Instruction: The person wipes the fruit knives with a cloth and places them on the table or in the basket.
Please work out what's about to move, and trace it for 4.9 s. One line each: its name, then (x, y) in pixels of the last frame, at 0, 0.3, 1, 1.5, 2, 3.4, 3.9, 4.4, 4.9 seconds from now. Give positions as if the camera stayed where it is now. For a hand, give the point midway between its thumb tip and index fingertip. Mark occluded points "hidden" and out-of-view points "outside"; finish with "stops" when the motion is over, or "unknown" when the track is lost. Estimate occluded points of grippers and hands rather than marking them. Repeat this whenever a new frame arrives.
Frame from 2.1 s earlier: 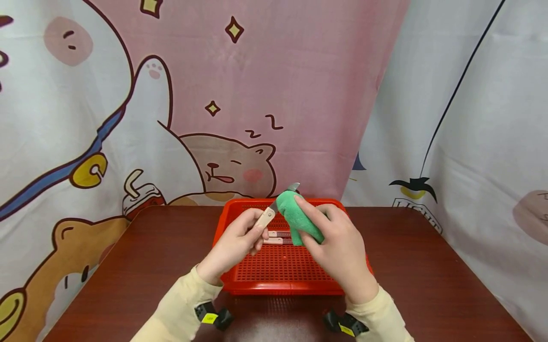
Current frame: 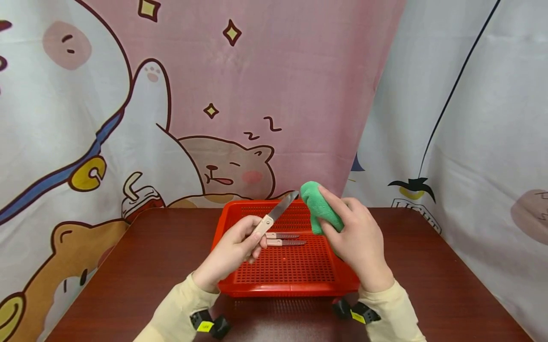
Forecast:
green cloth: (320, 207) (313, 211) (288, 226) (296, 220) (307, 215) (331, 220) (330, 221) (322, 222) (300, 225)
left hand: (273, 233) (272, 231) (276, 230) (276, 232) (275, 234) (273, 233) (272, 227) (260, 217) (261, 215)
right hand: (327, 205) (320, 210) (296, 225) (303, 219) (314, 213) (337, 211) (335, 212) (327, 215) (307, 223)

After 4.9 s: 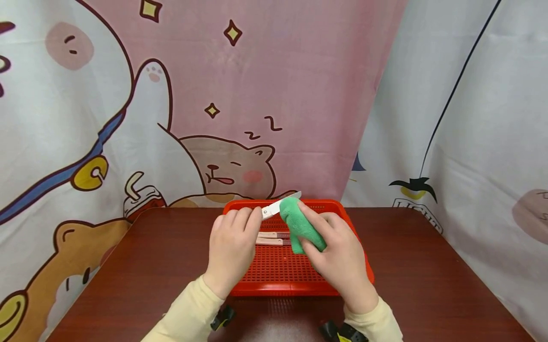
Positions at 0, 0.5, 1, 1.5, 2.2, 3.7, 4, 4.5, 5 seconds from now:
fruit knife with cream handle: (274, 209) (291, 204) (274, 213) (274, 214) (273, 213) (274, 214) (273, 214) stops
green cloth: (301, 224) (287, 228) (303, 220) (317, 221) (325, 217) (304, 222) (311, 223) (324, 220) (298, 223)
right hand: (307, 222) (294, 226) (309, 217) (321, 212) (328, 210) (310, 218) (317, 217) (328, 212) (306, 221)

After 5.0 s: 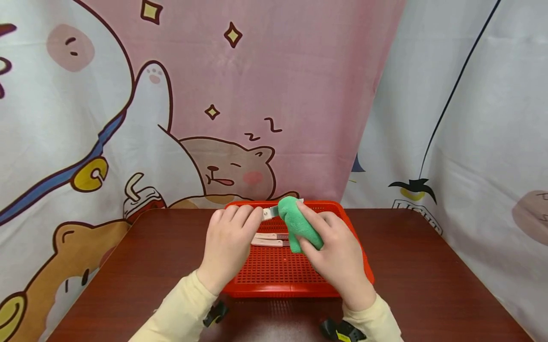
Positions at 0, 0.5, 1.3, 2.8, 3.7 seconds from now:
fruit knife with cream handle: (271, 212) (274, 211) (281, 207) (284, 236) (278, 264)
green cloth: (298, 224) (300, 223) (359, 218) (391, 229) (386, 233)
left hand: (260, 215) (263, 211) (273, 210) (287, 239) (284, 231)
right hand: (306, 222) (307, 220) (365, 208) (398, 220) (392, 224)

